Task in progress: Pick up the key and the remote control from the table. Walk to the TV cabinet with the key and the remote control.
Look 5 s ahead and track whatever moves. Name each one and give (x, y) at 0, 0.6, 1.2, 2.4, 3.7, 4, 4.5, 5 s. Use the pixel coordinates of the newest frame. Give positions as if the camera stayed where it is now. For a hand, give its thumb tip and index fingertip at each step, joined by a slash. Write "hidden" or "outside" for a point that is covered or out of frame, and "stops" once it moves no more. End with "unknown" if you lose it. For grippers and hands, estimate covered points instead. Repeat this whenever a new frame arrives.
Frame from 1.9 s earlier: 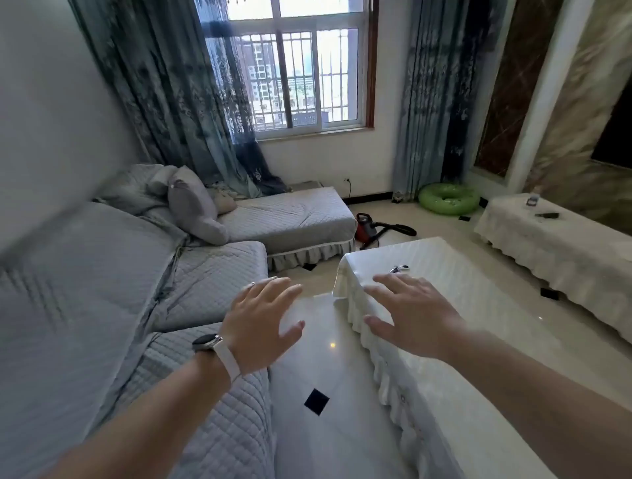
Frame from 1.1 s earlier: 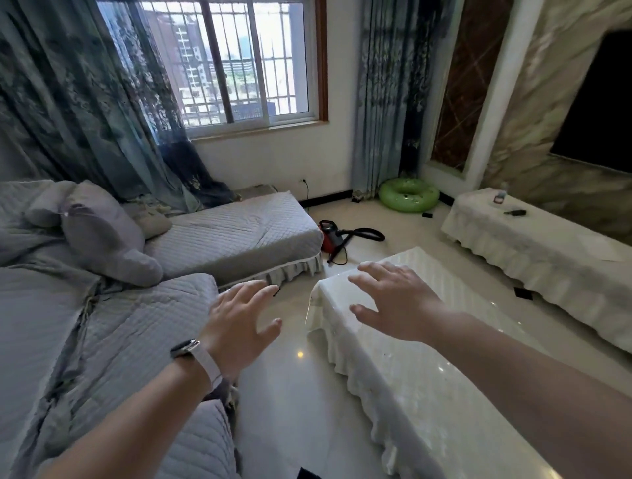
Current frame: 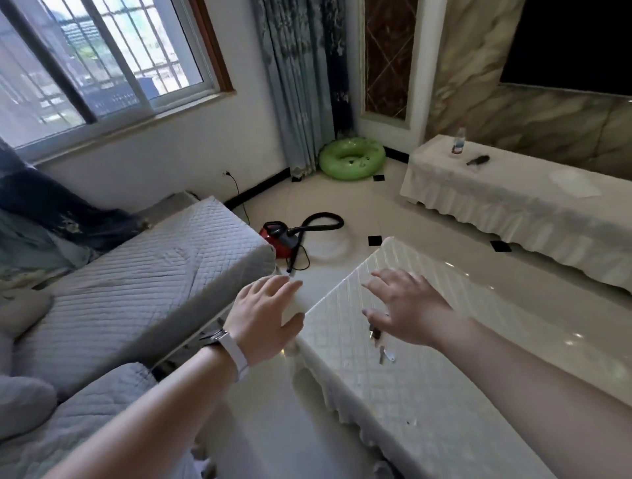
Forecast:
white oval remote fob with attached keys: (374, 329) (374, 329) (374, 329) (386, 322) (380, 235) (373, 262) (410, 355) outside
metal key with small silver tag: (385, 355) (385, 355) (385, 355) hidden (394, 250) (394, 265) (456, 398) outside
left hand: (300, 315)/(298, 283) (337, 259)/(345, 241) (351, 265)/(366, 254) (382, 323)/(377, 323) (393, 219)/(390, 219) (390, 249)/(387, 249) (434, 345)/(432, 353) outside
right hand: (365, 308)/(365, 279) (381, 259)/(391, 247) (382, 271)/(392, 271) (380, 353)/(383, 354) (386, 249)/(385, 247) (386, 266)/(383, 263) (446, 392)/(442, 397) outside

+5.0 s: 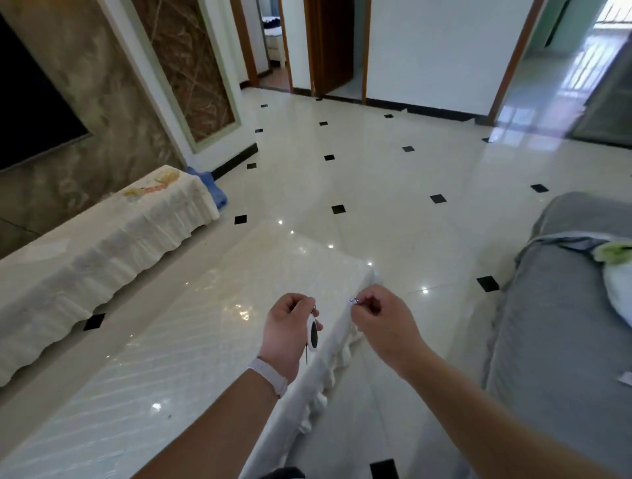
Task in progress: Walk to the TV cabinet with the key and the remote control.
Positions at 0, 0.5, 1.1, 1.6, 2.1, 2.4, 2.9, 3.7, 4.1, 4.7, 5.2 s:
white oval remote fob with attached keys: (312, 333) (372, 251) (390, 165) (432, 130) (430, 104) (391, 96) (331, 78) (285, 57) (244, 69) (177, 83) (148, 93)
metal key with small silver tag: (355, 302) (412, 234) (430, 150) (459, 115) (454, 93) (413, 81) (350, 57) (292, 45) (249, 56) (184, 70) (155, 87)
left hand: (310, 303)/(313, 308) (373, 230)/(376, 232) (392, 148)/(395, 150) (433, 117)/(435, 117) (430, 92)/(431, 91) (388, 87)/(391, 86) (326, 69)/(328, 69) (278, 50)/(280, 50) (236, 63)/(237, 62) (167, 77)/(169, 78) (139, 89)/(142, 90)
right hand: (354, 309)/(356, 312) (410, 238)/(415, 242) (427, 152)/(430, 155) (458, 116)/(461, 121) (451, 95)/(456, 97) (412, 84)/(415, 85) (349, 61)/(352, 61) (290, 46)/(293, 48) (249, 59)/(251, 59) (186, 73)/(187, 72) (155, 88)/(158, 88)

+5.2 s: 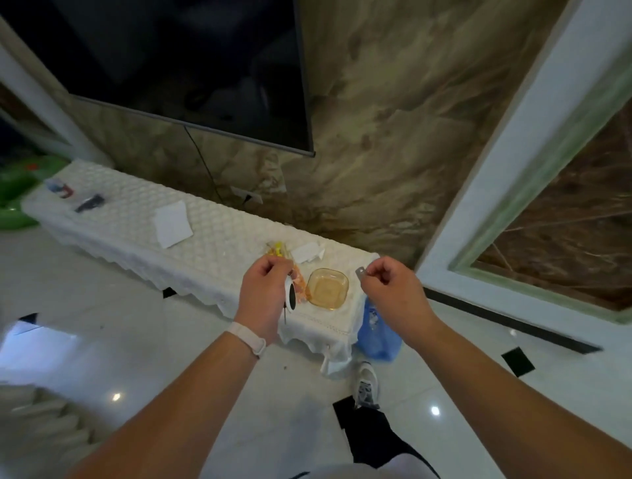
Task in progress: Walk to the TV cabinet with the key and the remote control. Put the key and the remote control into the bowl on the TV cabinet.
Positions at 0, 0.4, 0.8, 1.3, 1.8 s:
white oval remote fob with attached keys: (289, 294) (312, 240) (309, 256) (322, 281) (323, 275)
metal key with small silver tag: (361, 273) (356, 224) (341, 244) (335, 275) (330, 283)
left hand: (288, 260)/(295, 267) (308, 218)/(311, 222) (305, 242)/(307, 245) (315, 273)/(316, 275) (319, 279)/(318, 276)
right hand: (359, 270)/(364, 278) (354, 225)/(359, 228) (341, 247)/(345, 248) (330, 276)/(331, 276) (332, 284)/(334, 281)

